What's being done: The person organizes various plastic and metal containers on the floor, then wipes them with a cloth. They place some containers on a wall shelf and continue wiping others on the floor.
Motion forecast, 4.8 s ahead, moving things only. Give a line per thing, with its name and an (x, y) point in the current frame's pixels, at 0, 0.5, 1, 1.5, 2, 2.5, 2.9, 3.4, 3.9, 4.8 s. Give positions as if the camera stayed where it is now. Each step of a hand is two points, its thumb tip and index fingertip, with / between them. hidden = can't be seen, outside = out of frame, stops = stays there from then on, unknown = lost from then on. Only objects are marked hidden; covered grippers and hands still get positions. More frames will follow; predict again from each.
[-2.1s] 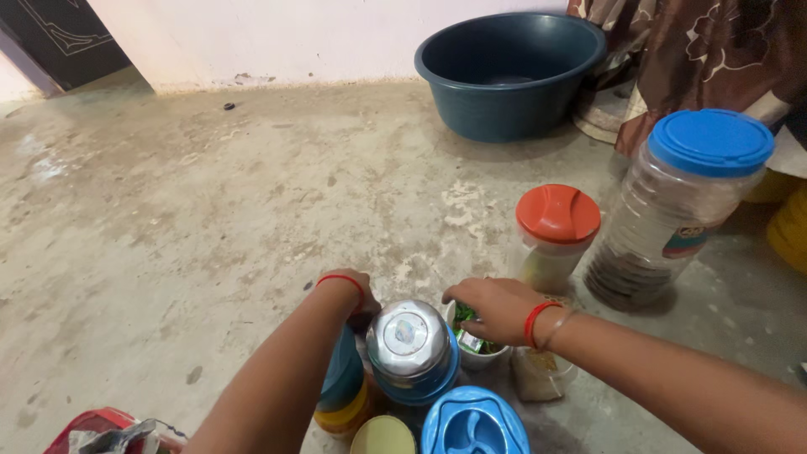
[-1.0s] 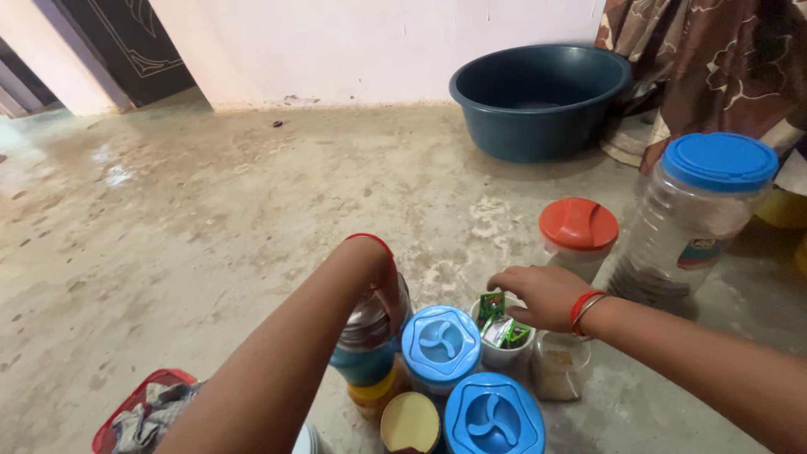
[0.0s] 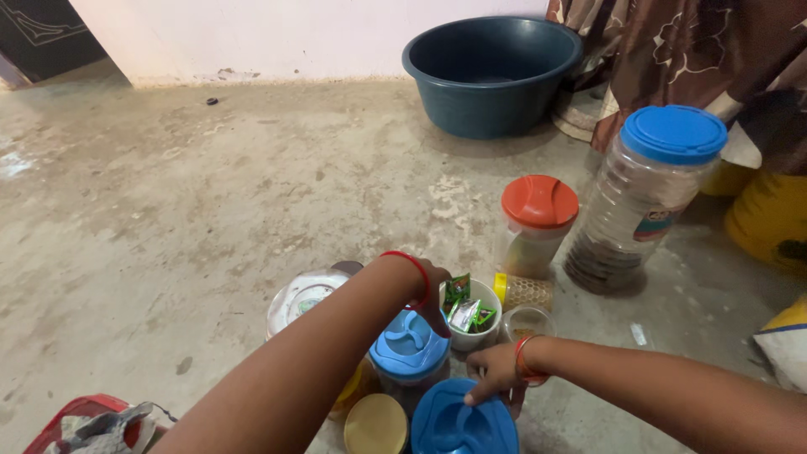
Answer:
dark floral container with blue lid: (463, 422) (501, 374) (608, 195) outside hidden hidden hidden hidden hidden hidden
left hand: (443, 341)/(442, 283) (513, 288)/(472, 281) (551, 169)/(533, 204) (753, 53)/(723, 100) unknown
right hand: (466, 404)/(474, 388) (506, 315)/(518, 315) (675, 140)/(674, 158) outside unknown

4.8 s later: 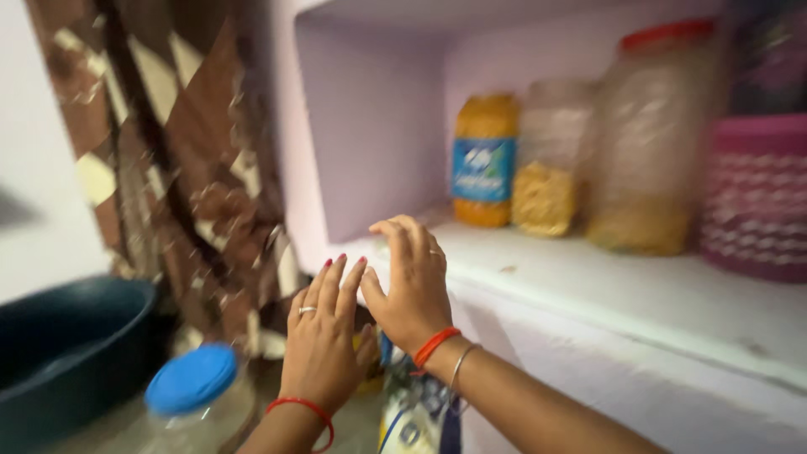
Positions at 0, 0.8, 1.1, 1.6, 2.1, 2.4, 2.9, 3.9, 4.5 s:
clear floral container with blue lid: outside outside outside outside outside outside outside (275, 367) (665, 110)
left hand: (372, 332)/(362, 263) outside outside outside outside outside outside (227, 312)/(224, 335) (546, 52)/(530, 96)
right hand: (367, 272)/(377, 227) outside outside outside outside outside outside (276, 408)/(348, 266) (584, 163)/outside

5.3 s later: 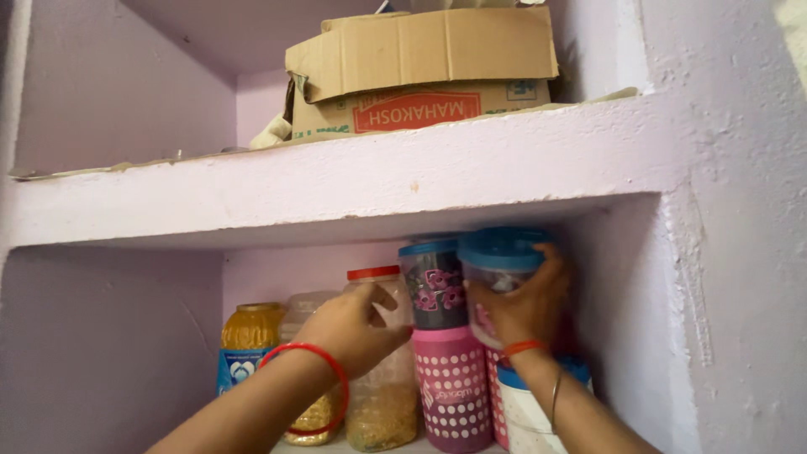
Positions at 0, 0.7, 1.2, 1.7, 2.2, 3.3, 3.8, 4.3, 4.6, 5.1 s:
clear floral container with blue lid: (507, 284) (525, 282) stops
left hand: (408, 330)/(385, 305) (384, 363)/(367, 327) (317, 405)/(323, 316) outside unknown
right hand: (468, 284)/(536, 244) (522, 307)/(508, 275) (363, 312)/(364, 278) outside outside unknown

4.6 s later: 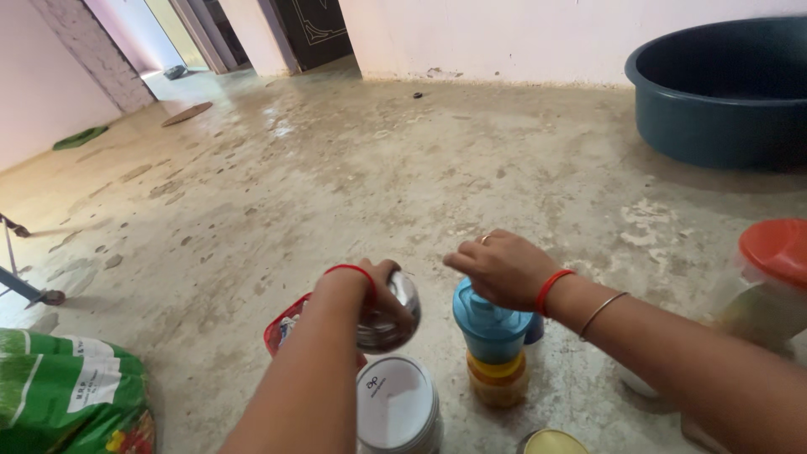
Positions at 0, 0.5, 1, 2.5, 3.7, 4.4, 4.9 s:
round steel tin: (386, 315) (382, 348) (397, 390) (804, 140) hidden hidden hidden
small teal lidded container: (493, 323) (478, 316) (483, 309) outside hidden hidden hidden
left hand: (406, 327)/(394, 267) (402, 358)/(385, 306) (426, 374)/(406, 320) outside unknown
right hand: (470, 276)/(450, 262) (463, 338)/(451, 272) (493, 335)/(462, 263) outside unknown

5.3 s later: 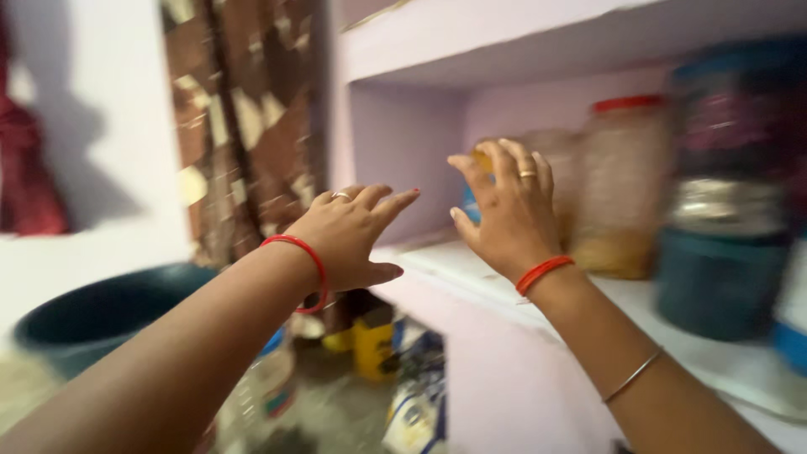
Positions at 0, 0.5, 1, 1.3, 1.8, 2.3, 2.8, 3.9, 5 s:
jar with pale yellow lid: hidden hidden outside outside outside outside outside (586, 217) hidden
left hand: (397, 276)/(417, 186) outside/(158, 403) outside outside outside outside outside (437, 264)/(474, 157) (27, 453)/(136, 392)
right hand: (455, 211)/(457, 159) (166, 406)/(163, 397) outside outside outside outside outside (543, 193)/(569, 145) (129, 371)/(116, 359)

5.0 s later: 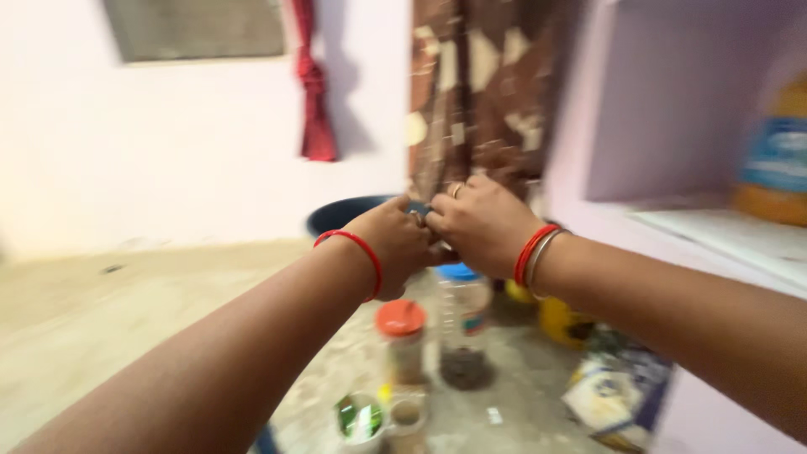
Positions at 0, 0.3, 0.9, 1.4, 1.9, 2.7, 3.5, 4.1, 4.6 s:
left hand: (399, 274)/(455, 258) (171, 394)/(234, 347) outside outside outside outside outside outside outside
right hand: (456, 239)/(450, 228) (270, 357)/(254, 339) outside outside/(3, 435) outside outside outside outside outside

